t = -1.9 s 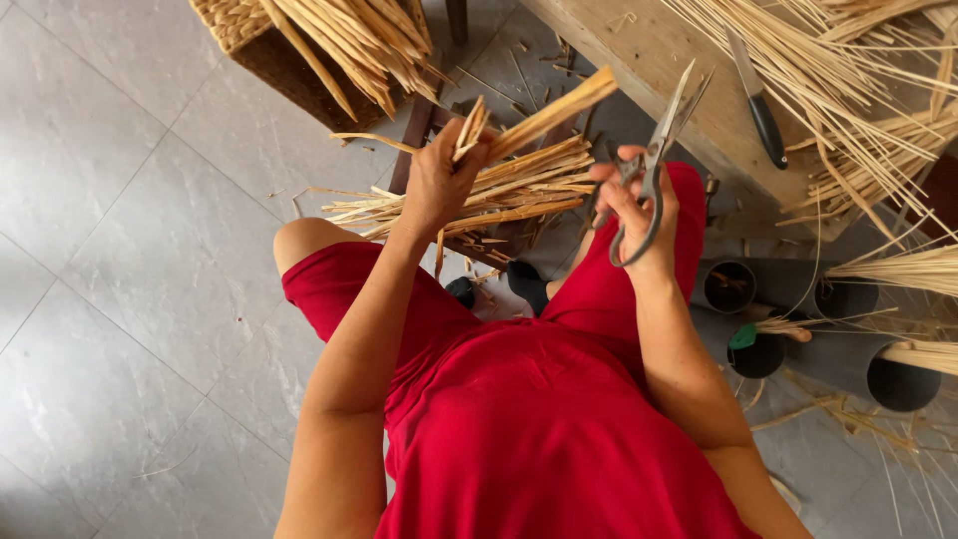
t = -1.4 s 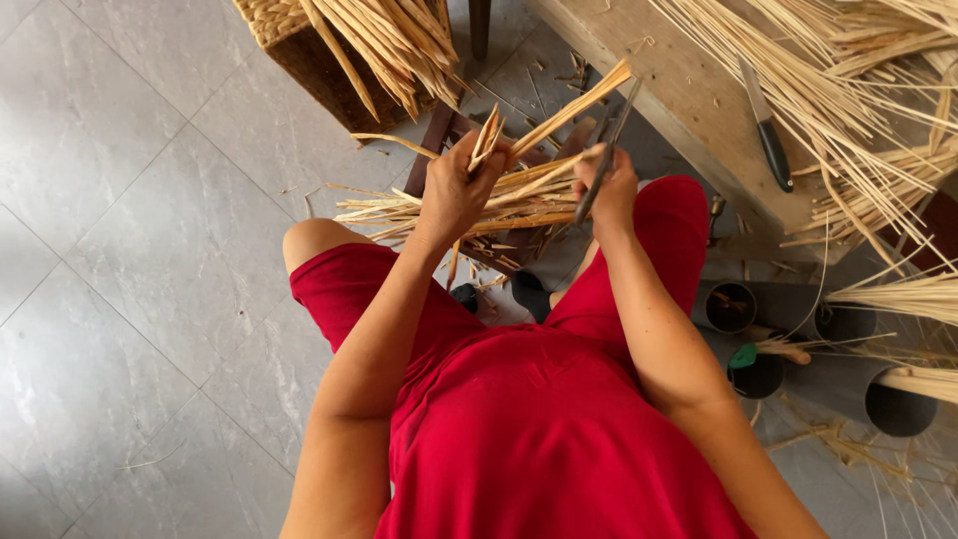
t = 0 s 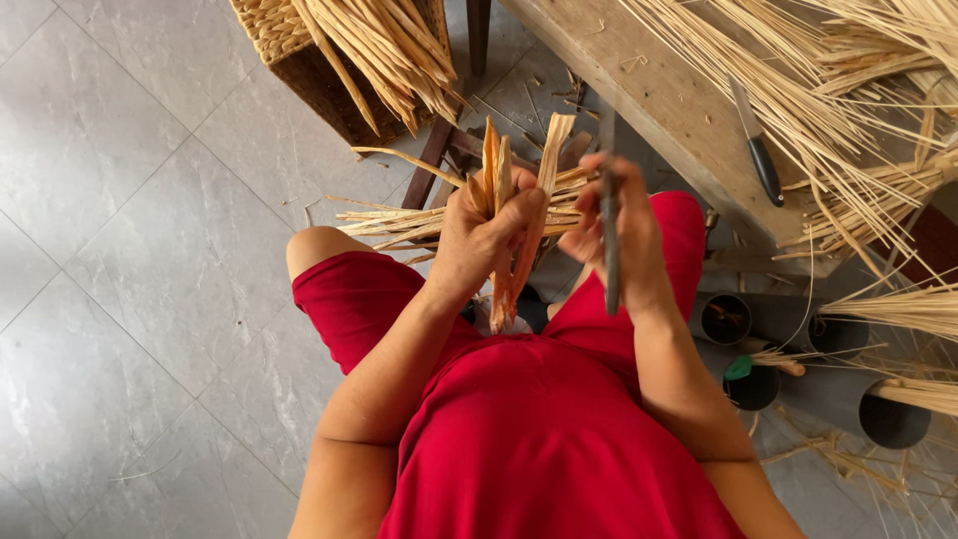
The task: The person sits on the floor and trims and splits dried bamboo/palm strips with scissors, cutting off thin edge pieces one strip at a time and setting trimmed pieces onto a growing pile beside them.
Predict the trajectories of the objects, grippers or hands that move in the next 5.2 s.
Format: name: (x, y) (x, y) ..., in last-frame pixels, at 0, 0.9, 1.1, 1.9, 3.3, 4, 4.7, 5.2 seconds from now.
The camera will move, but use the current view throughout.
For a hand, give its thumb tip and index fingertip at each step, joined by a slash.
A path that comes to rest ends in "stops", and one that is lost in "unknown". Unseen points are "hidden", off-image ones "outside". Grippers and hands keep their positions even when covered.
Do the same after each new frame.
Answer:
large metal scissors: (609, 202) (568, 214) (571, 215) (596, 191) (565, 224) (653, 201) (685, 236) (680, 237)
bunch of dried palm strips: (506, 217) (513, 220) (514, 220) (515, 230) (515, 230) (440, 201) (485, 211) (484, 215)
left hand: (538, 193)/(539, 201) (540, 197)/(542, 206) (542, 202)/(546, 211) (539, 206)/(552, 195) (542, 200)/(549, 207) (454, 179)/(461, 168) (518, 198)/(517, 190) (510, 203)/(510, 186)
right hand: (562, 235)/(592, 164) (537, 251)/(557, 199) (542, 249)/(559, 200) (561, 235)/(555, 200) (541, 260)/(548, 214) (650, 221)/(625, 208) (679, 237)/(660, 233) (671, 237)/(655, 234)

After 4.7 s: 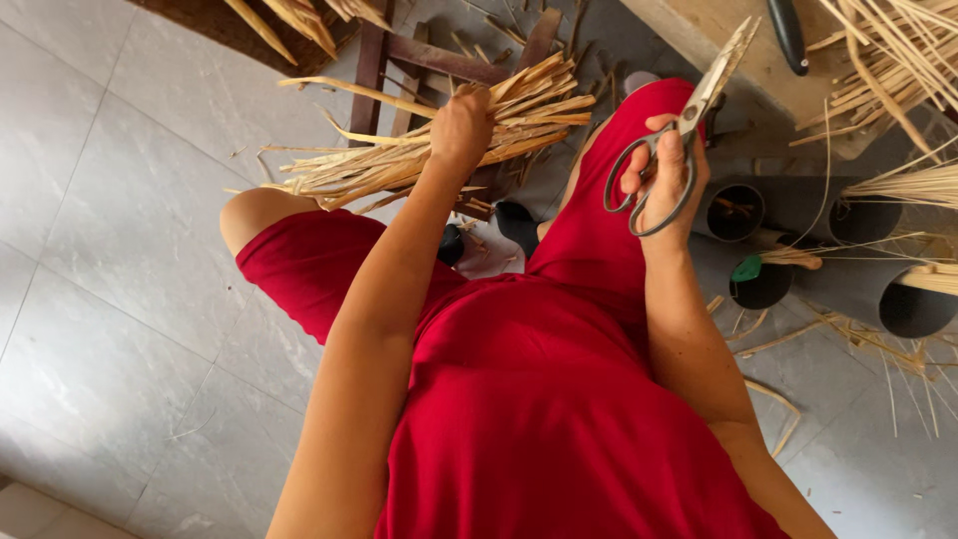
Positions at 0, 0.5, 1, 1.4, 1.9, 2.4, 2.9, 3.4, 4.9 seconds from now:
large metal scissors: (684, 127) (678, 130) (662, 97) (628, 40) (677, 6) (621, 42) (525, 155) (527, 158) (534, 166)
bunch of dried palm strips: (454, 127) (454, 130) (473, 145) (472, 196) (467, 209) (471, 174) (407, 203) (417, 204) (437, 198)
left hand: (488, 104)/(486, 94) (481, 111)/(477, 91) (530, 144)/(522, 113) (532, 157)/(521, 143) (520, 174)/(520, 141) (527, 133)/(529, 133) (466, 117)/(475, 113) (477, 123)/(484, 123) (491, 143)/(493, 130)
right hand: (676, 131)/(654, 127) (667, 133)/(648, 130) (613, 132)/(628, 84) (562, 100)/(588, 40) (595, 74)/(623, 14) (577, 93)/(591, 26) (499, 222)/(524, 119) (497, 217)/(522, 121) (503, 219)/(520, 134)

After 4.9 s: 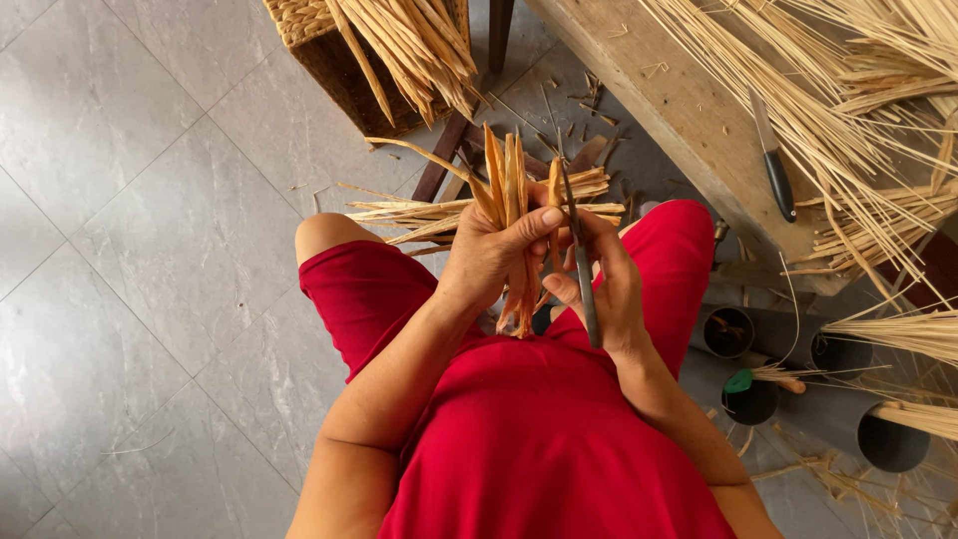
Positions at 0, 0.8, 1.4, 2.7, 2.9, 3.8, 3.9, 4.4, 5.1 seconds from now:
large metal scissors: (576, 240) (571, 247) (585, 245) (732, 237) (735, 241) (731, 238) (731, 240) (714, 238) (711, 233)
bunch of dried palm strips: (518, 229) (521, 232) (530, 237) outside outside (402, 26) (402, 26) hidden hidden
small bunch of dried palm strips: hidden hidden hidden hidden hidden hidden hidden (489, 212) (520, 174)
left hand: (550, 211)/(551, 203) (552, 215)/(551, 217) (566, 224)/(564, 229) outside outside (336, 48)/outside (379, 22)/outside (514, 196)/(513, 180) (524, 168)/(530, 151)
right hand: (542, 278)/(568, 213) (533, 282)/(570, 215) (551, 279)/(576, 223) (728, 235)/(708, 233) (732, 240)/(712, 237) (727, 236)/(710, 234) (727, 234)/(709, 231) (705, 235)/(691, 233) (687, 237)/(688, 229)

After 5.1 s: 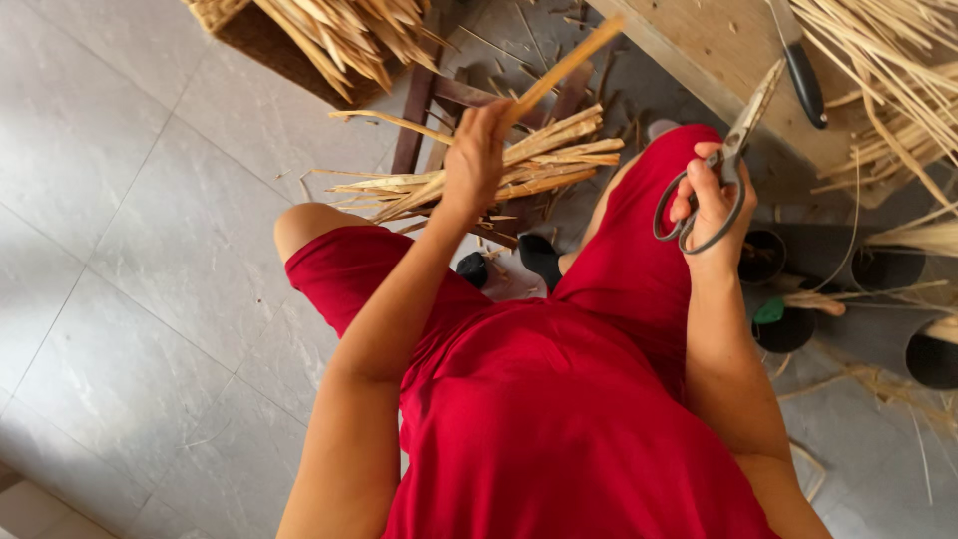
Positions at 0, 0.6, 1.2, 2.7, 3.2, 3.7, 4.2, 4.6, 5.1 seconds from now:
large metal scissors: (728, 153) (687, 112) (658, 107) (580, 210) (593, 180) (575, 216) (569, 217) (584, 209) (683, 170)
small bunch of dried palm strips: (501, 123) (590, 208) (560, 253) (554, 215) (566, 221) (553, 211) (553, 211) (564, 225) (437, 142)
left hand: (505, 115)/(508, 93) (574, 239)/(587, 232) (562, 229)/(564, 220) (545, 196)/(545, 199) (532, 194)/(558, 168) (543, 186)/(538, 184) (546, 191)/(539, 191) (558, 202)/(553, 201) (494, 110)/(486, 96)
right hand: (699, 162)/(700, 151) (607, 177)/(640, 115) (584, 169)/(619, 110) (548, 252)/(572, 182) (570, 241)/(560, 194) (546, 264)/(568, 185) (536, 264)/(562, 185) (551, 253)/(570, 195) (662, 181)/(664, 160)

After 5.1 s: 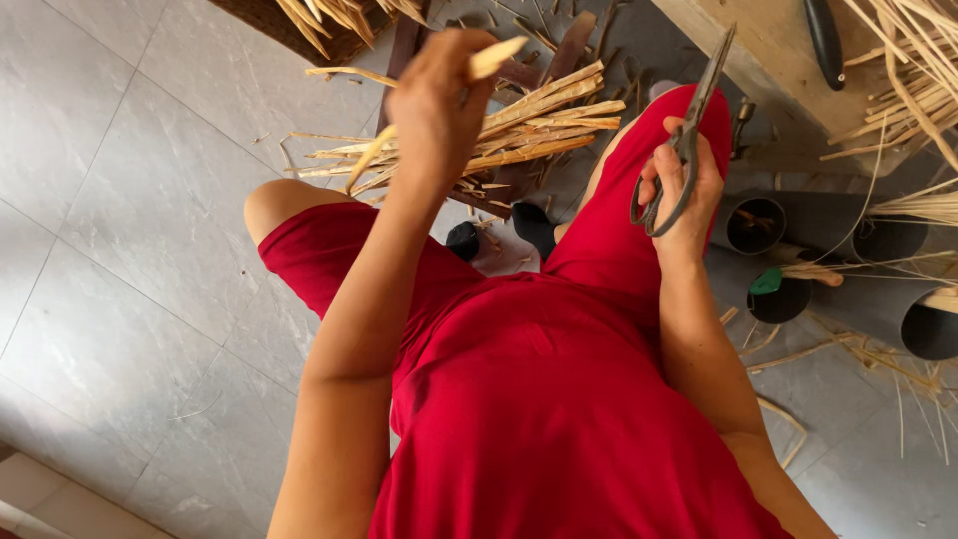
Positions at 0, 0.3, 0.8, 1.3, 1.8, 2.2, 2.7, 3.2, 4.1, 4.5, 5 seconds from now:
large metal scissors: (687, 135) (667, 140) (666, 139) (672, 132) (662, 86) (624, 66) (571, 175) (568, 171) (591, 138) (570, 179) (564, 176)
small bunch of dried palm strips: (427, 102) (480, 119) (484, 130) (483, 111) (518, 167) (519, 202) (511, 168) (521, 174) (531, 175) (519, 174) (523, 180)
left hand: (488, 67)/(479, 50) (523, 94)/(526, 91) (511, 111)/(506, 104) (515, 87)/(513, 72) (530, 171)/(526, 162) (532, 177)/(553, 173) (522, 148)/(523, 156) (535, 156)/(534, 162) (538, 169)/(550, 156) (525, 160)/(529, 151) (532, 164)/(534, 158)
right hand: (665, 146)/(668, 124) (640, 160)/(648, 133) (637, 160)/(646, 130) (643, 156)/(652, 125) (604, 143)/(638, 80) (575, 144)/(589, 67) (538, 222)/(558, 139) (537, 216)/(554, 149) (544, 191)/(556, 146) (541, 221)/(548, 147) (541, 222)/(545, 164)

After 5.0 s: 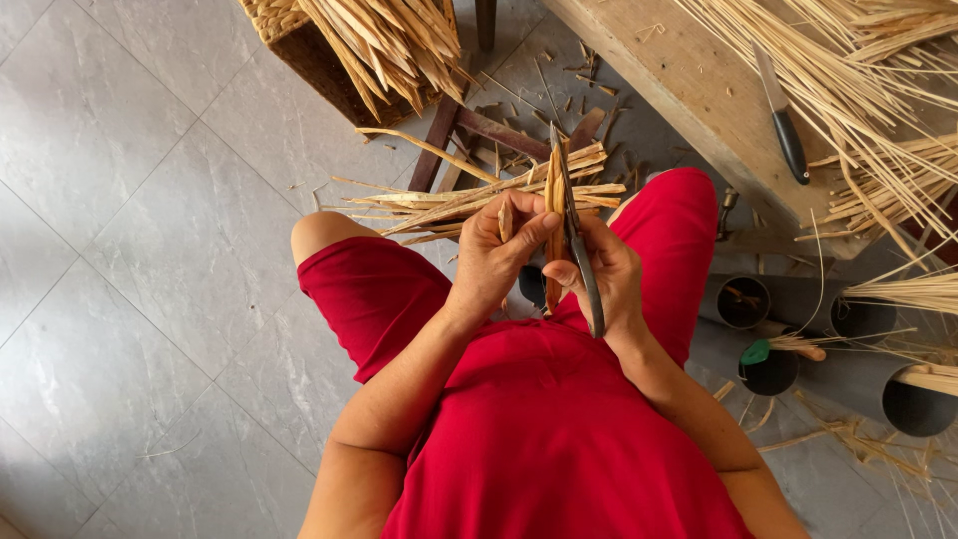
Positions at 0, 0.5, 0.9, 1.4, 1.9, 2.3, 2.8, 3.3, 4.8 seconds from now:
large metal scissors: (575, 232) (630, 212) (695, 217) (677, 221) (679, 195) (673, 144) (596, 220) (581, 237) (577, 219)
small bunch of dried palm strips: (539, 232) (513, 220) (472, 154) (481, 194) (531, 195) (544, 231) (524, 217) (525, 220) (509, 212)
left hand: (548, 218)/(550, 215) (521, 196)/(522, 206) (516, 133)/(496, 132) (510, 174)/(502, 174) (540, 201)/(527, 203) (544, 249)/(546, 229) (548, 203)/(545, 203) (551, 202)/(551, 206) (532, 182)/(534, 169)
right hand: (553, 269)/(557, 222) (605, 239)/(602, 217) (686, 219)/(670, 212) (655, 227)/(653, 219) (631, 213)/(653, 183) (601, 186)/(633, 144) (560, 276)/(586, 187) (546, 277)/(576, 199) (547, 258)/(561, 197)

